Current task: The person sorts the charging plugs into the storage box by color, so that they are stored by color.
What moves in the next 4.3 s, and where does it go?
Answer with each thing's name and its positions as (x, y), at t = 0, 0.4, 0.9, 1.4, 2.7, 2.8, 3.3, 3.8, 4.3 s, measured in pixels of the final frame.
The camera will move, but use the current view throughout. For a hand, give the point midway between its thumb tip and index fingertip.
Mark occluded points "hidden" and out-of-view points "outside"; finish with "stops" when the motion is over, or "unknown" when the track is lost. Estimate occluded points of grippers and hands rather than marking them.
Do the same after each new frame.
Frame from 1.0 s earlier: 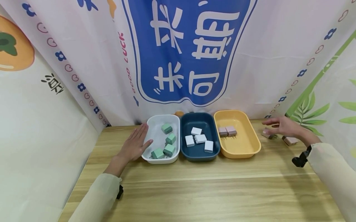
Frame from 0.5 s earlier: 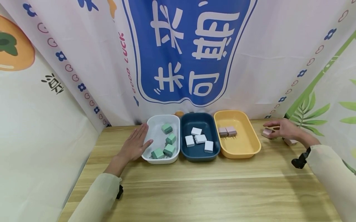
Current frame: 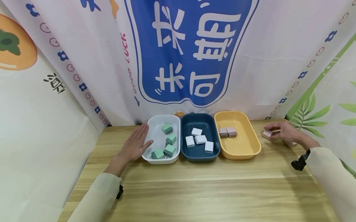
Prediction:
pink charging plug: (268, 134) (268, 135) (267, 137) (267, 138) (266, 130) (266, 130) (260, 127) (253, 128) (244, 131)
right hand: (260, 134) (260, 136) (260, 137) (260, 138) (257, 131) (257, 130) (253, 128) (245, 127) (237, 131)

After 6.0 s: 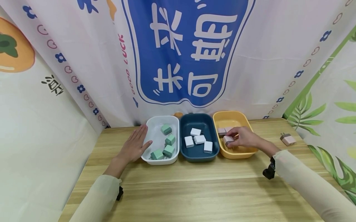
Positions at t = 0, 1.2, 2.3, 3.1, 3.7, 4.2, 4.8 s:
right hand: (221, 141) (226, 137) (242, 132) (253, 132) (260, 133) (267, 135) (273, 137)

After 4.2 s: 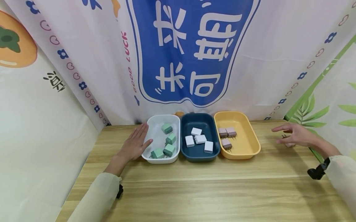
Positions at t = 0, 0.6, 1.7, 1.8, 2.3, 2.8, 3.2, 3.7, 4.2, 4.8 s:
pink charging plug: (290, 142) (290, 142) (288, 142) (288, 143) (287, 145) (287, 144) (286, 145) (285, 144) (281, 140) (273, 134)
right hand: (269, 136) (275, 138) (278, 142) (278, 142) (278, 143) (279, 144) (279, 144) (278, 143) (273, 138) (266, 134)

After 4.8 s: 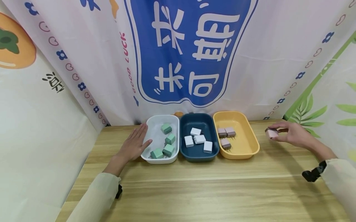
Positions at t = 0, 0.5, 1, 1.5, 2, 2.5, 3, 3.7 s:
pink charging plug: (272, 133) (263, 131) (254, 132) (246, 136) (241, 139) (238, 141) (236, 143) (235, 143)
right hand: (265, 133) (256, 131) (247, 133) (238, 137) (234, 139) (231, 141) stops

